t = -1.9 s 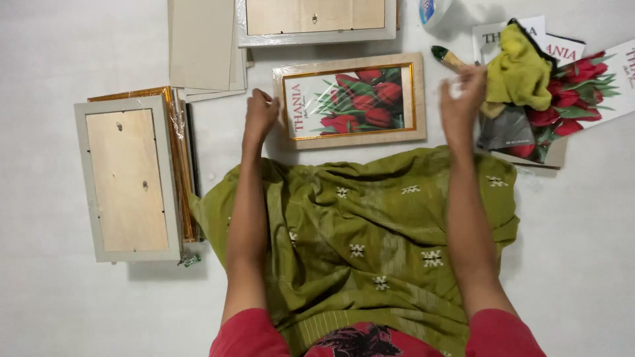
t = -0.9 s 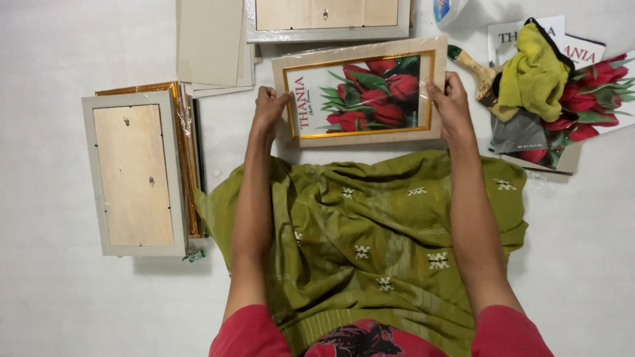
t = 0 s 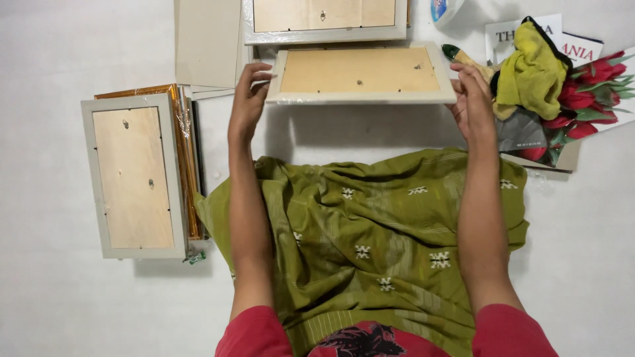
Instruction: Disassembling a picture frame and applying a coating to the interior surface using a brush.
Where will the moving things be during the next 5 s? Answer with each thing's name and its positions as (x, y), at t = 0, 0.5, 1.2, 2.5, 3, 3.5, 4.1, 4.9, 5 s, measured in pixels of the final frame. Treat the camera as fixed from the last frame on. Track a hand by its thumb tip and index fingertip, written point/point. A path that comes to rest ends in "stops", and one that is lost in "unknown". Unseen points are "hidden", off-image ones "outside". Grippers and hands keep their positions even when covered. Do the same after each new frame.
cream picture frame: (361, 75) (362, 86) (362, 83) (351, 87) (352, 83) (352, 82) (348, 85) stops
plywood backing board: (359, 70) (361, 85) (360, 83) (349, 87) (350, 82) (350, 82) (346, 85) stops
left hand: (268, 87)/(272, 66) (281, 89)/(275, 89) (295, 95)/(279, 89) (375, 130)/(381, 118) (312, 132)/(307, 117) (312, 128)/(313, 120) (279, 88)/(267, 93) (333, 102)/(321, 93) (366, 113)/(360, 93)
right hand: (461, 72)/(453, 64) (433, 81)/(428, 83) (431, 66)/(432, 69) (423, 75)/(419, 79) (420, 68)/(417, 74) (420, 66)/(417, 73) (413, 76)/(408, 79) (414, 70)/(409, 79) (414, 69)/(410, 75)

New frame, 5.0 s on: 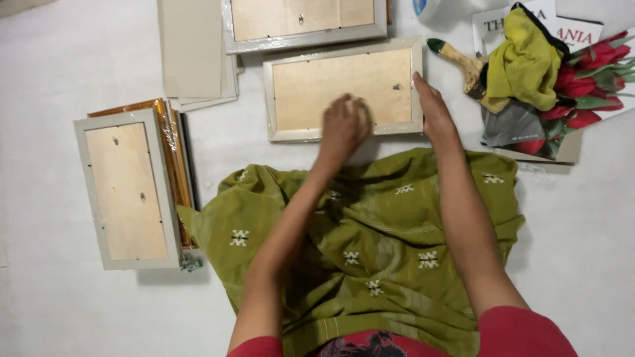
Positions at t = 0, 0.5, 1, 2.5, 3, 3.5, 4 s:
left hand: (367, 119)/(360, 99) (384, 127)/(405, 103) (386, 127)/(404, 97) (401, 120)/(412, 99) (394, 122)/(422, 99) (392, 124)/(413, 103) (388, 120)/(412, 101)

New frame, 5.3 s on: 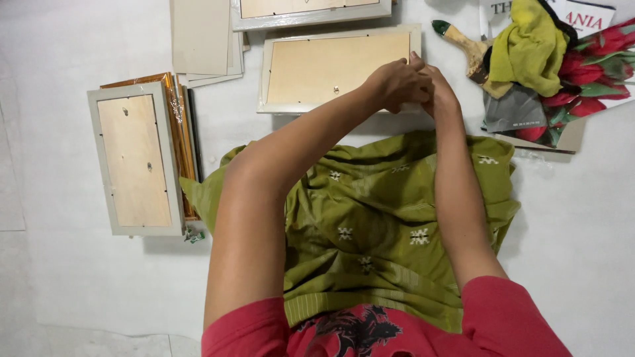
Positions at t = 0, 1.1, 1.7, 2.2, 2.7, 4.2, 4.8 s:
left hand: (402, 100)/(424, 101) (399, 107)/(422, 102) (377, 137)/(408, 113) (382, 120)/(400, 121) (373, 107)/(402, 114) (375, 99)/(389, 78) (376, 96)/(387, 77)
right hand: (415, 52)/(403, 65) (411, 59)/(411, 60) (409, 68)/(396, 70) (403, 78)/(396, 78) (398, 65)/(399, 82) (401, 62)/(394, 66) (402, 64)/(397, 70)

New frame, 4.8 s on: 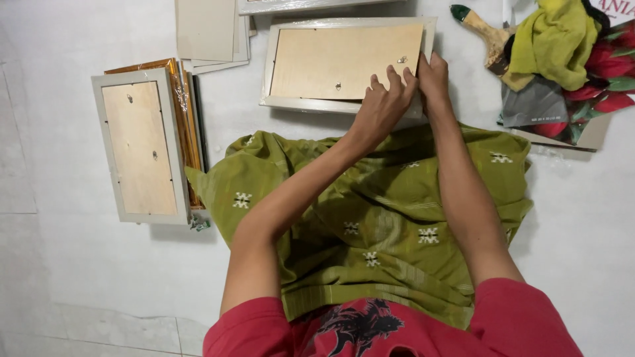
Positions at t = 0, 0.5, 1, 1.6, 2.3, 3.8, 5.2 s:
cream picture frame: (347, 65) (349, 63) (360, 60) (358, 62) (365, 57) (382, 50) (372, 55)
plywood backing board: (345, 62) (347, 56) (339, 26) (239, 37) (205, 67) (169, 130) (169, 130)
paintbrush with green-tipped handle: (488, 35) (488, 35) (488, 35) (488, 35) (488, 35) (488, 35) (426, 15)
left hand: (389, 87)/(401, 67) (389, 81)/(407, 61) (364, 40)/(387, 12) (147, 59)/(129, 44) (143, 127)/(129, 125) (330, 63)/(297, 58) (283, 69)/(289, 82)
right hand: (417, 52)/(412, 58) (418, 45)/(412, 49) (425, 41)/(418, 46) (421, 44)/(414, 51) (433, 38)/(432, 45) (451, 34)/(466, 23) (444, 20)/outside

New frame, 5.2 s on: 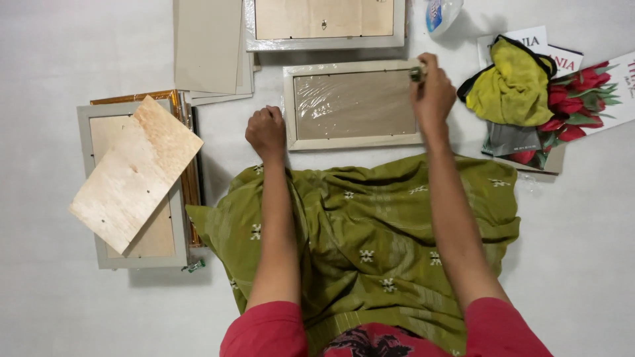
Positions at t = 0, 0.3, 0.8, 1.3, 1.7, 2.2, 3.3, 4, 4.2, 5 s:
paintbrush with green-tipped handle: (419, 79) (376, 83) (400, 85) (369, 89) (376, 77) (331, 85) (337, 106) (335, 112) (304, 122) (380, 118)
right hand: (418, 78)/(422, 55) (355, 85)/(357, 76) (386, 81)/(386, 64) (366, 83)/(361, 71) (367, 75)/(364, 64) (325, 86)/(321, 76) (325, 105)/(321, 97) (326, 108)/(324, 100) (288, 124)/(288, 115) (373, 109)/(369, 104)

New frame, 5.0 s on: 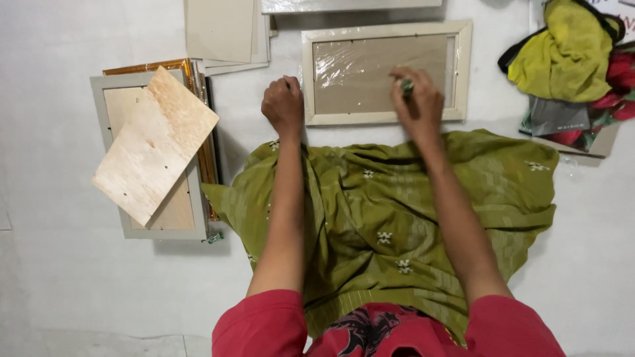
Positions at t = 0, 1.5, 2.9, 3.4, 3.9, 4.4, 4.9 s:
paintbrush with green-tipped handle: (405, 90) (472, 73) (431, 53) (393, 44) (319, 48) (358, 100) (394, 81)
right hand: (397, 79)/(393, 73) (454, 70)/(454, 54) (423, 48)/(421, 35) (383, 38)/(381, 30) (296, 45)/(300, 43) (343, 94)/(337, 84) (369, 76)/(376, 63)

